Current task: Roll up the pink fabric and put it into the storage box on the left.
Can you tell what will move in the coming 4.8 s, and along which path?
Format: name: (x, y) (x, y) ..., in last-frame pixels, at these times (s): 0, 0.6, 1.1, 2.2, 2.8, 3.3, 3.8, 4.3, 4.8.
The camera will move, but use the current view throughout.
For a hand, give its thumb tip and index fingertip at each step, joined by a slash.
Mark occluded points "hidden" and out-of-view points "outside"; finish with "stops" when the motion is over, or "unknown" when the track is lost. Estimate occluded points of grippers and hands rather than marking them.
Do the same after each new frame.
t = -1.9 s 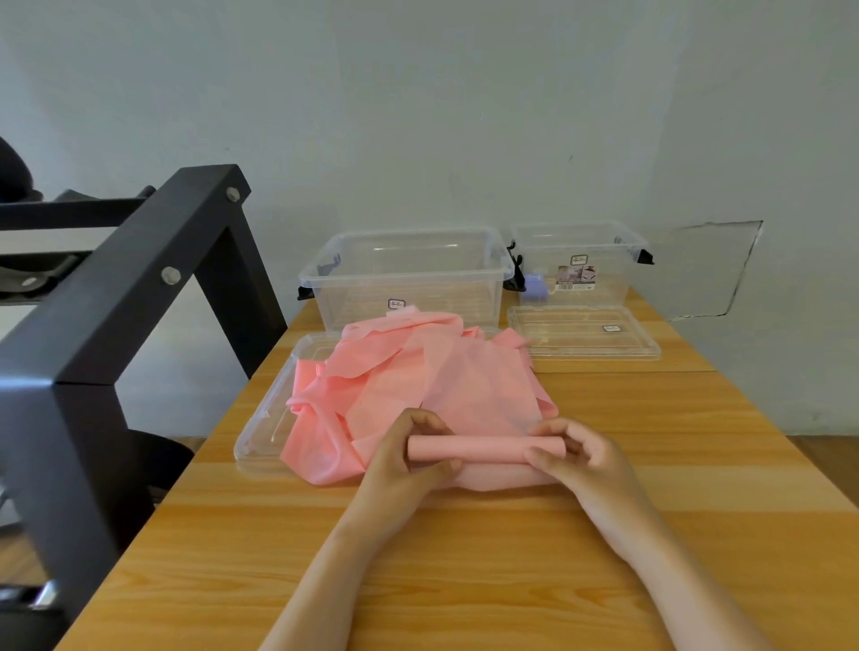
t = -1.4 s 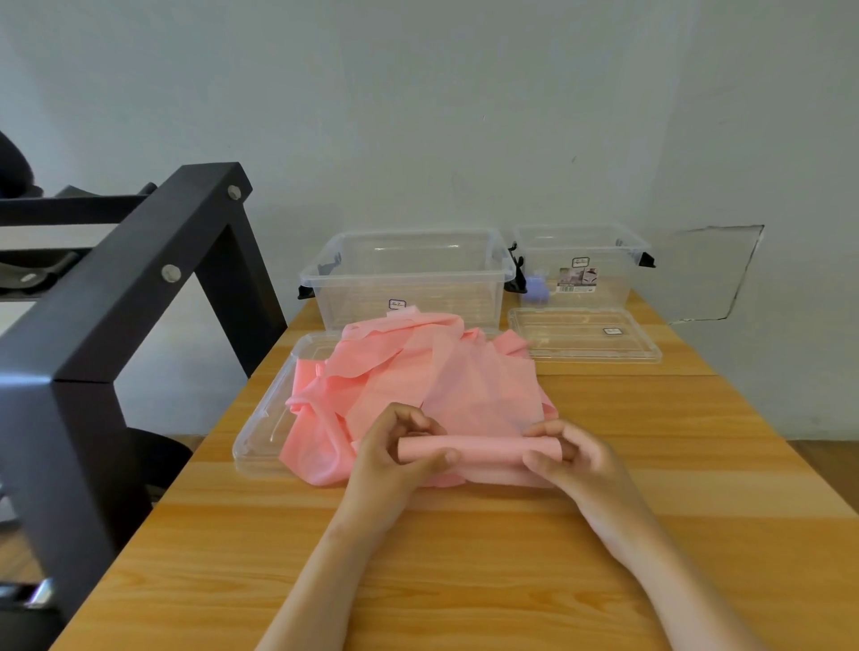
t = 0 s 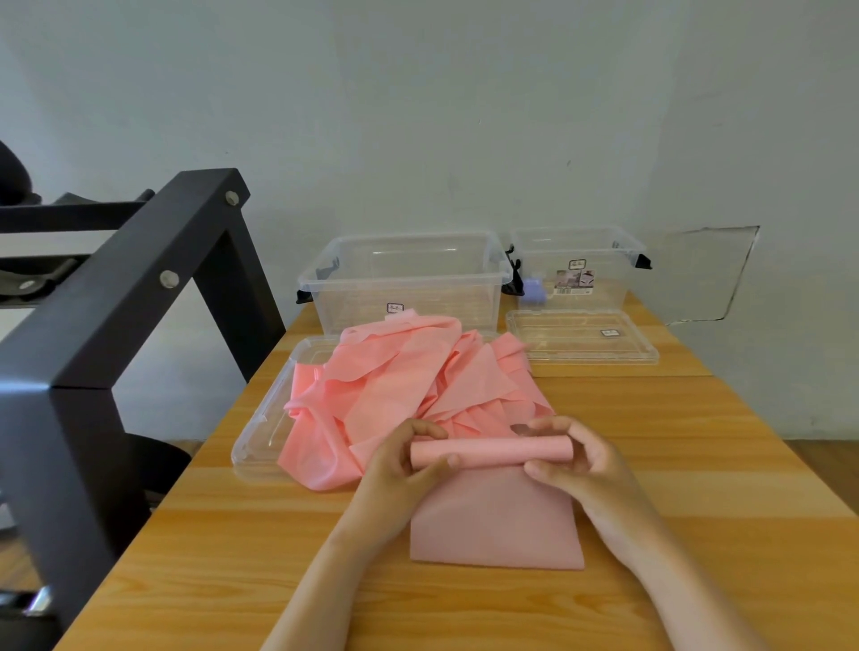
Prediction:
pink fabric strip: (491, 452) (485, 458) (483, 457) (480, 456) (480, 456) (481, 456) (484, 450) (481, 434) (469, 354)
left hand: (458, 454)/(447, 439) (458, 465)/(443, 439) (461, 459)/(444, 447) (460, 460)/(446, 449) (469, 468)/(448, 450) (466, 464)/(442, 441) (465, 457)/(439, 430) (445, 437)/(444, 423) (428, 361)/(436, 351)
right hand: (519, 471)/(527, 435) (521, 454)/(522, 440) (519, 451)/(524, 439) (533, 461)/(531, 438) (532, 458)/(526, 425) (525, 461)/(524, 433) (523, 458)/(532, 436) (519, 449)/(528, 425) (511, 366)/(520, 347)

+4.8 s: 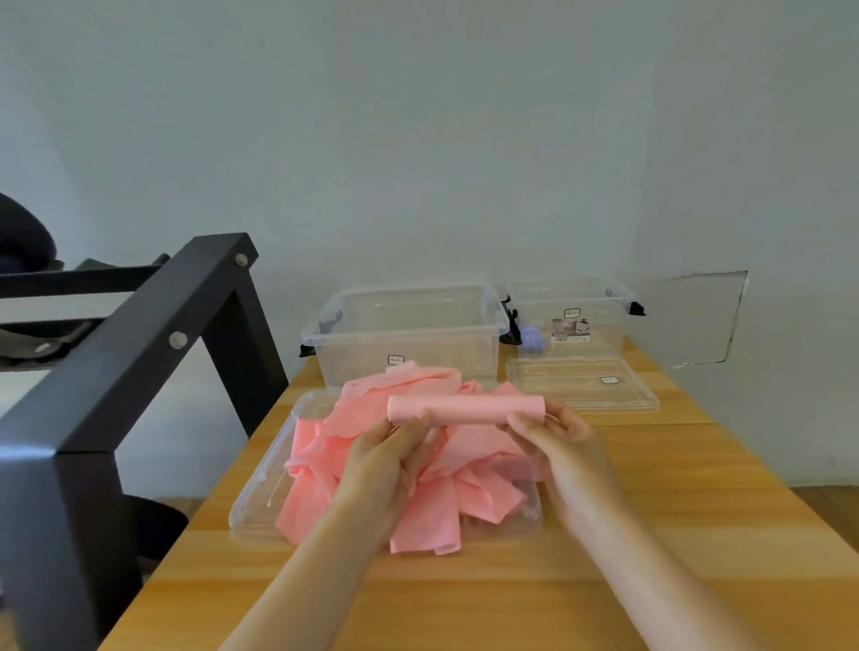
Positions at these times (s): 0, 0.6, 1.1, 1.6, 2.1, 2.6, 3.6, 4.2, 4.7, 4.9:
pink fabric strip: (466, 409) (418, 292) (392, 299) (389, 332) (388, 339) (386, 334) (394, 337) stops
left hand: (426, 417)/(434, 406) (390, 299)/(393, 294) (374, 302)/(374, 309) (375, 337)/(370, 338) (372, 343)/(370, 343) (373, 343)/(374, 341) (411, 288)/(405, 288) (417, 371)/(410, 353) (392, 516)/(379, 479) (381, 489)/(386, 489)
right hand: (508, 421)/(516, 401) (451, 294)/(454, 290) (416, 297)/(423, 299) (412, 333)/(417, 332) (411, 338)/(420, 343) (410, 337)/(414, 334) (433, 302)/(436, 284) (441, 358)/(442, 332) (441, 459)/(442, 441) (441, 477)/(443, 471)

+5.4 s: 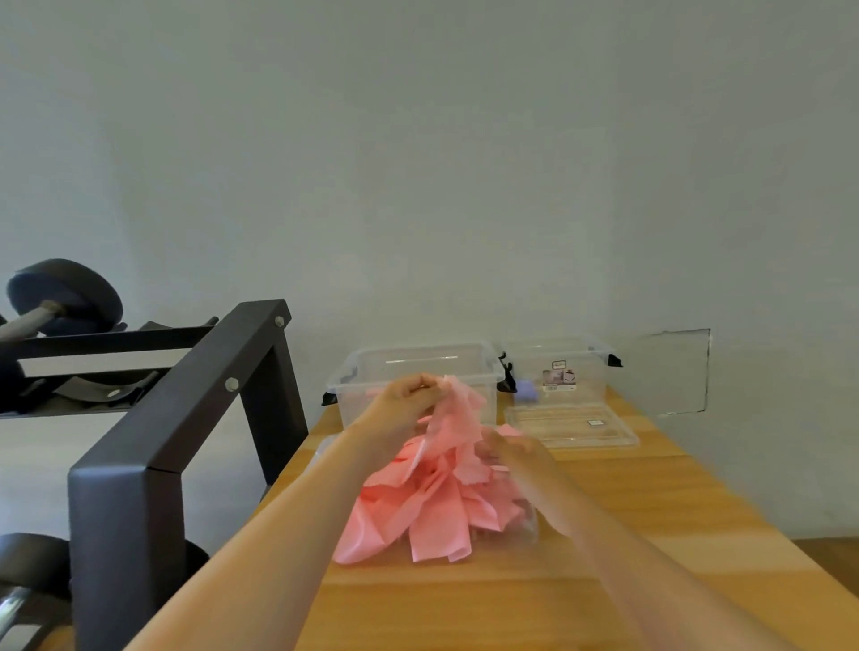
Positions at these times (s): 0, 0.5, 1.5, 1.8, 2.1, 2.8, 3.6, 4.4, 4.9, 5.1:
pink fabric strip: (452, 423) (444, 384) (454, 411) (486, 448) (491, 471) (499, 456) (493, 372) (467, 334) (467, 463) (469, 482)
left hand: (447, 385)/(449, 393) (445, 315)/(442, 318) (414, 283)/(399, 278) (427, 378)/(419, 400) (454, 435)/(447, 443) (491, 367)/(497, 400) (468, 293)/(471, 298) (436, 186)/(410, 169) (423, 371)/(426, 353) (420, 386)/(425, 368)
right hand: (475, 431)/(468, 455) (484, 369)/(489, 376) (498, 279)/(501, 292) (505, 329)/(510, 340) (504, 374)/(517, 344) (530, 359)/(529, 340) (522, 307)/(519, 273) (519, 177)/(519, 161) (486, 363)/(481, 331) (493, 396)/(490, 352)

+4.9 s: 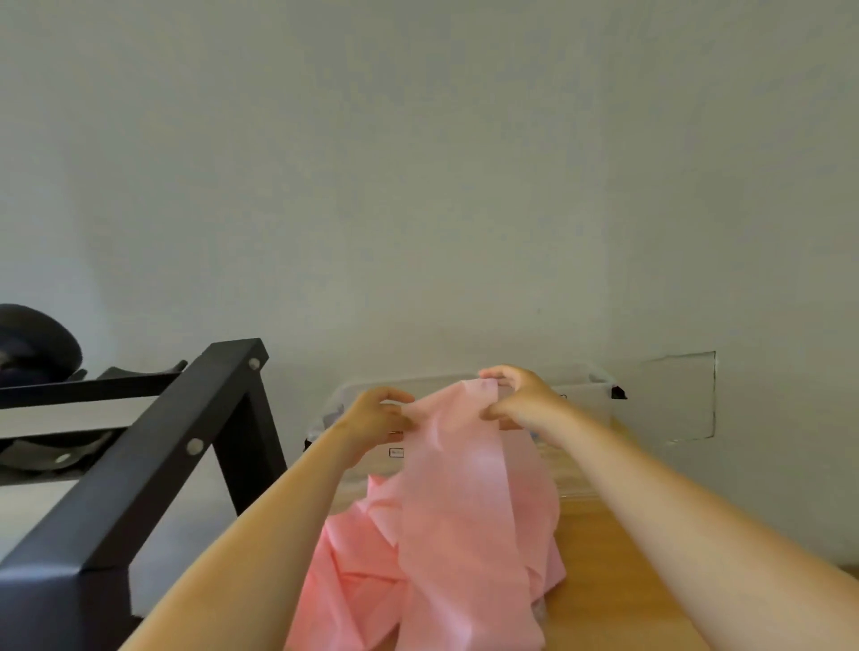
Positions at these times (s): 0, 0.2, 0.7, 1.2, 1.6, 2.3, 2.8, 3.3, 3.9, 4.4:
pink fabric strip: (463, 517) (466, 537) (467, 564) (471, 476) (487, 535) (492, 617) (494, 615) (513, 643) outside (524, 637)
left hand: (410, 428)/(413, 406) (407, 444)/(412, 420) (445, 561)/(443, 533) (431, 419)/(423, 415) (433, 511)/(422, 499) (459, 532)/(455, 497) (453, 506)/(457, 501) (447, 607)/(437, 598) (482, 560)/(476, 524) (473, 505)/(469, 511)
right hand: (480, 418)/(474, 378) (489, 455)/(484, 399) (491, 562)/(493, 537) (492, 397)/(496, 396) (526, 503)/(528, 493) (522, 528)/(525, 505) (523, 497)/(522, 501) (548, 589)/(563, 593) (539, 561)/(537, 517) (545, 506)/(543, 503)

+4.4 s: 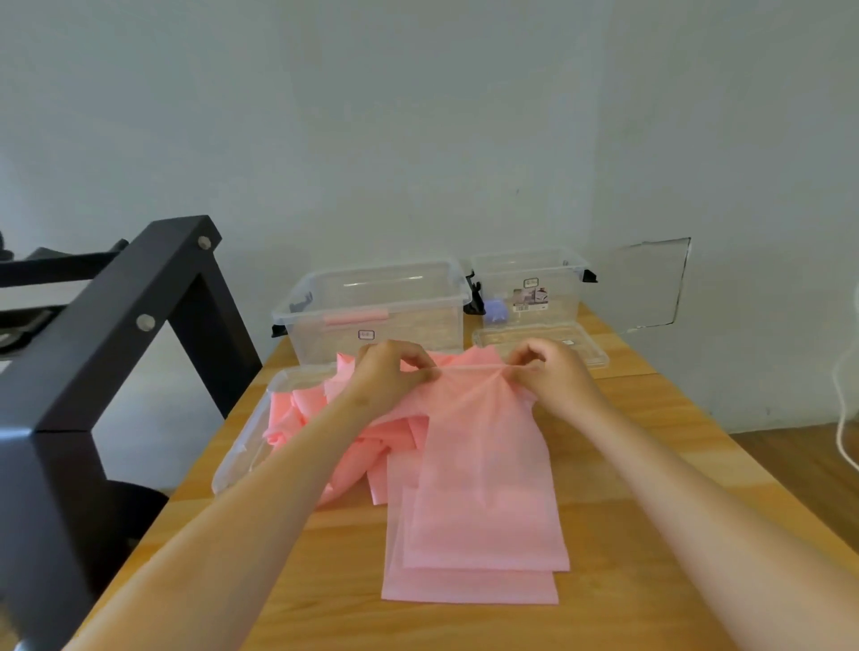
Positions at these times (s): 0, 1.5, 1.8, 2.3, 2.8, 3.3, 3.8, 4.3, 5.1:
pink fabric strip: (481, 477) (472, 393) (469, 400) (480, 390) (475, 378) (453, 374) (450, 367) (456, 417) (465, 469)
left hand: (438, 372)/(434, 376) (385, 230)/(389, 216) (424, 272)/(407, 281) (419, 257)/(428, 292) (433, 256)/(403, 241) (382, 233)/(359, 225) (362, 199)/(363, 195) (381, 303)/(378, 298) (423, 411)/(416, 404)
right hand: (507, 371)/(506, 368) (452, 219)/(449, 190) (442, 225)/(433, 192) (465, 229)/(454, 191) (471, 229)/(462, 197) (469, 243)/(458, 199) (479, 200)/(478, 206) (475, 290)/(475, 287) (463, 404)/(463, 386)

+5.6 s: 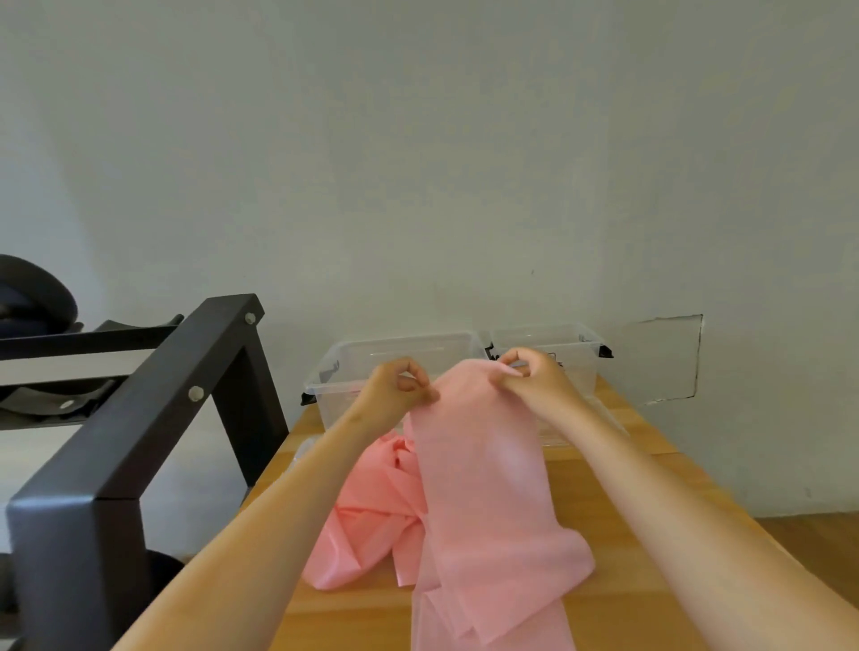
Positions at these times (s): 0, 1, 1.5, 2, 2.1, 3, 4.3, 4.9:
pink fabric strip: (489, 510) (493, 531) (492, 553) (494, 531) (493, 525) (496, 538) stops
left hand: (434, 397)/(421, 389) (434, 388)/(418, 398) (448, 466)/(425, 473) (440, 409)/(435, 427) (441, 399)/(441, 415) (461, 434)/(457, 439) (421, 417)/(426, 424) (414, 416)/(415, 430)
right hand: (492, 372)/(495, 372) (492, 366)/(514, 384) (493, 463)/(510, 467) (483, 405)/(475, 419) (485, 401)/(469, 410) (485, 424)/(486, 415) (487, 468)/(478, 450) (506, 424)/(508, 414)

